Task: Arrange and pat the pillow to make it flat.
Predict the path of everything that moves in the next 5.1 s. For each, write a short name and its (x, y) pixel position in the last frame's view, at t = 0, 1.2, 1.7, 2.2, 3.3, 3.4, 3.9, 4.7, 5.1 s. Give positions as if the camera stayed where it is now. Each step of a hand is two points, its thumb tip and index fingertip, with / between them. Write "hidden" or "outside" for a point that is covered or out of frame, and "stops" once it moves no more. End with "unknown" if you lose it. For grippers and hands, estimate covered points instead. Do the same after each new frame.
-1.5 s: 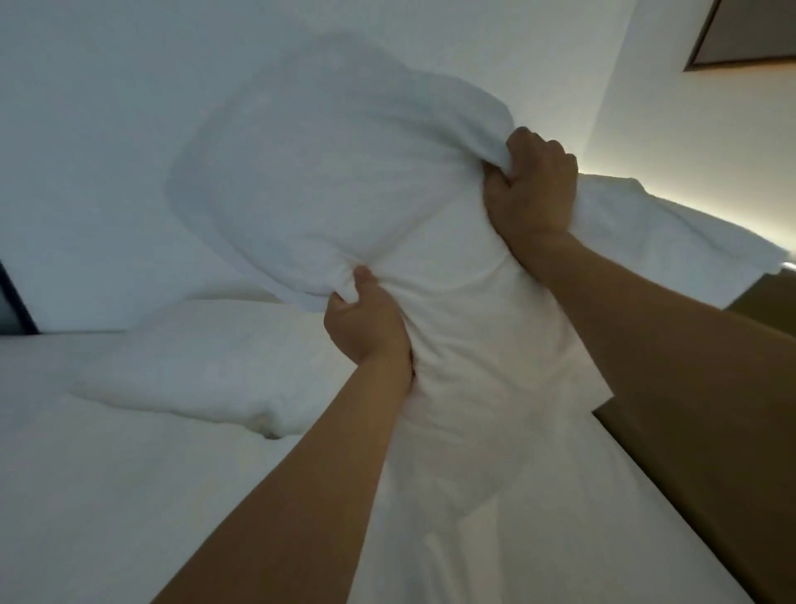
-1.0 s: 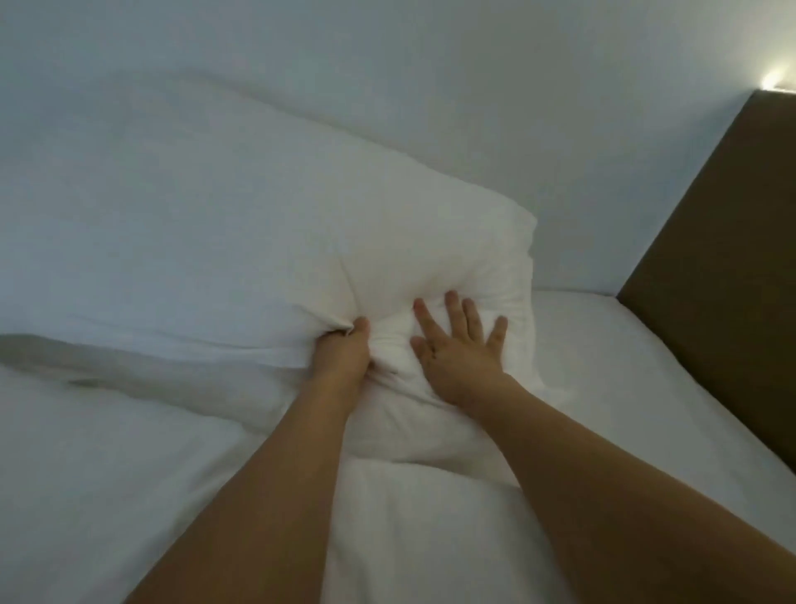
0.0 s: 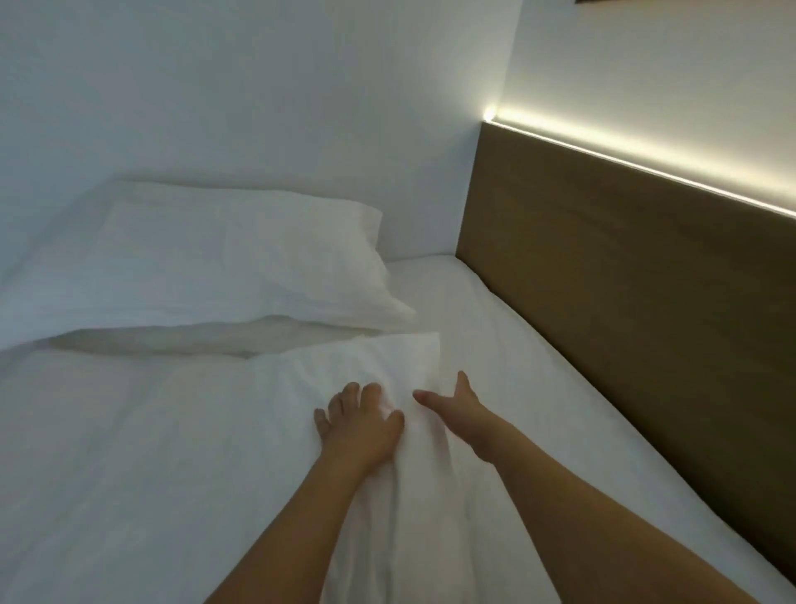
white pillow: (236, 473) (223, 557) (221, 570) outside (494, 550) (496, 529) (485, 518) (502, 399) (503, 402)
left hand: (397, 410)/(375, 384) outside/(400, 540) outside/(408, 592) outside (431, 415)/(376, 410) (447, 399)/(385, 388) (440, 414)/(426, 407) (509, 323)/(495, 306) (505, 322)/(492, 305)
right hand: (411, 388)/(460, 371) (382, 449)/(384, 465) (393, 447)/(396, 442) outside (463, 400)/(499, 372) (483, 403)/(519, 376) (480, 423)/(489, 413) (528, 361)/(542, 352) (525, 361)/(539, 350)

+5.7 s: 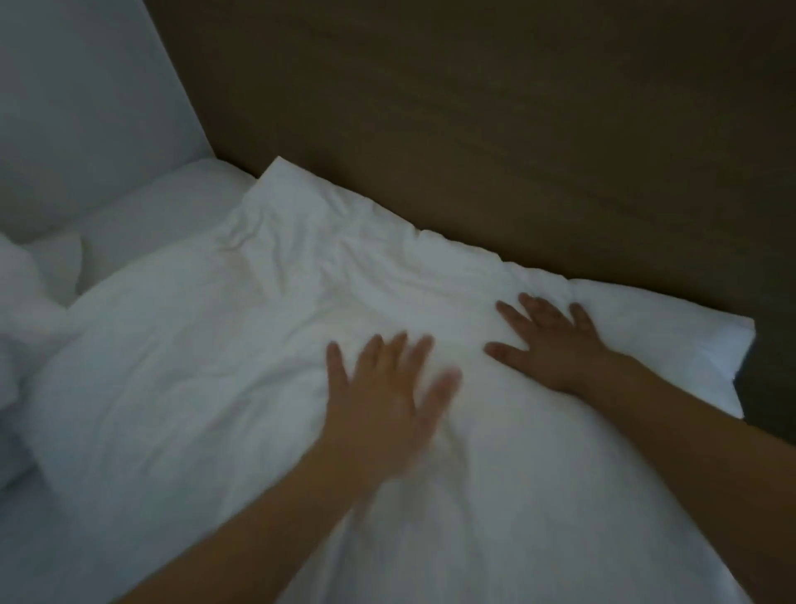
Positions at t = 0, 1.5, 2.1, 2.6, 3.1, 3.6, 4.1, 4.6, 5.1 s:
white pillow: (22, 305) (22, 305) outside outside outside outside outside (382, 494) (432, 434)
white pillow: (386, 411) (319, 280) stops
left hand: (439, 375)/(422, 333) outside outside outside outside unknown
right hand: (489, 342)/(500, 299) outside outside outside outside unknown

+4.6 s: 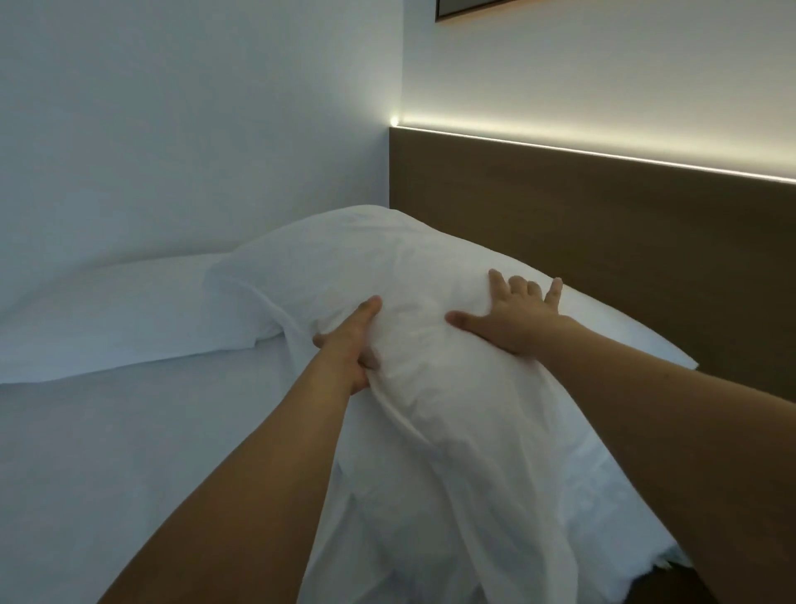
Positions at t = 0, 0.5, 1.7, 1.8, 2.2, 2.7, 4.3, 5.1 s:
white pillow: (435, 342) (469, 318) (370, 259) stops
white pillow: (131, 318) (131, 318) (131, 318) (131, 318) (166, 296) (157, 306) (496, 126) (539, 232)
left hand: (385, 297)/(344, 322) (419, 294)/(408, 261) (169, 359)/(151, 310) (163, 357)/(153, 303) (177, 330)/(170, 305) (176, 338)/(176, 337) (342, 198)/(335, 214) (472, 199)/(469, 182)
right hand: (452, 310)/(497, 274) (539, 272)/(549, 302) (241, 330)/(240, 284) (239, 333)/(237, 287) (233, 323)/(242, 298) (245, 341)/(247, 321) (444, 151)/(445, 136) (578, 232)/(588, 250)

